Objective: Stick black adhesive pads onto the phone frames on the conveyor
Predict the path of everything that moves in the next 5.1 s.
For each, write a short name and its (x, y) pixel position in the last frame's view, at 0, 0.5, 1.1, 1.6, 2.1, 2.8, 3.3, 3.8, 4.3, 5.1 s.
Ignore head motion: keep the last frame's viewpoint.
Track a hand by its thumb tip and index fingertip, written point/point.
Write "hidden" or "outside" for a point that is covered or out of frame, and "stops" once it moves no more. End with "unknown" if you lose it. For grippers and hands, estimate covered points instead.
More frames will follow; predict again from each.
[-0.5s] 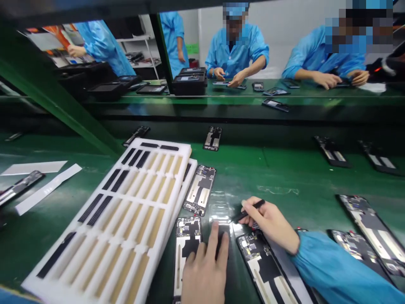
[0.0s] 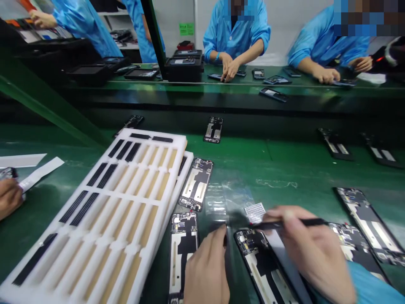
black tweezers: (288, 224) (287, 255) (280, 163) (256, 174) (284, 200) (358, 293) (369, 213) (303, 218) (311, 217) (328, 219)
black flex cable strip: (225, 239) (236, 259) (208, 221) (214, 205) (236, 215) (291, 297) (254, 257) hidden hidden (293, 262)
left hand: (217, 252)/(225, 230) (250, 263)/(257, 252) (215, 222)/(220, 206) (212, 219)/(229, 196) (246, 216)/(248, 211) outside/(314, 296) (270, 271)/(259, 242) (257, 248)/(271, 230) (260, 246)/(270, 226) (284, 268)/(284, 238)
right hand: (278, 214)/(261, 225) (279, 242)/(259, 247) (281, 159)/(271, 168) (251, 170)/(246, 177) (277, 191)/(266, 203) (338, 276)/(320, 285) (372, 213)/(340, 219) (299, 214)/(289, 221) (300, 217)/(291, 220) (324, 210)/(317, 231)

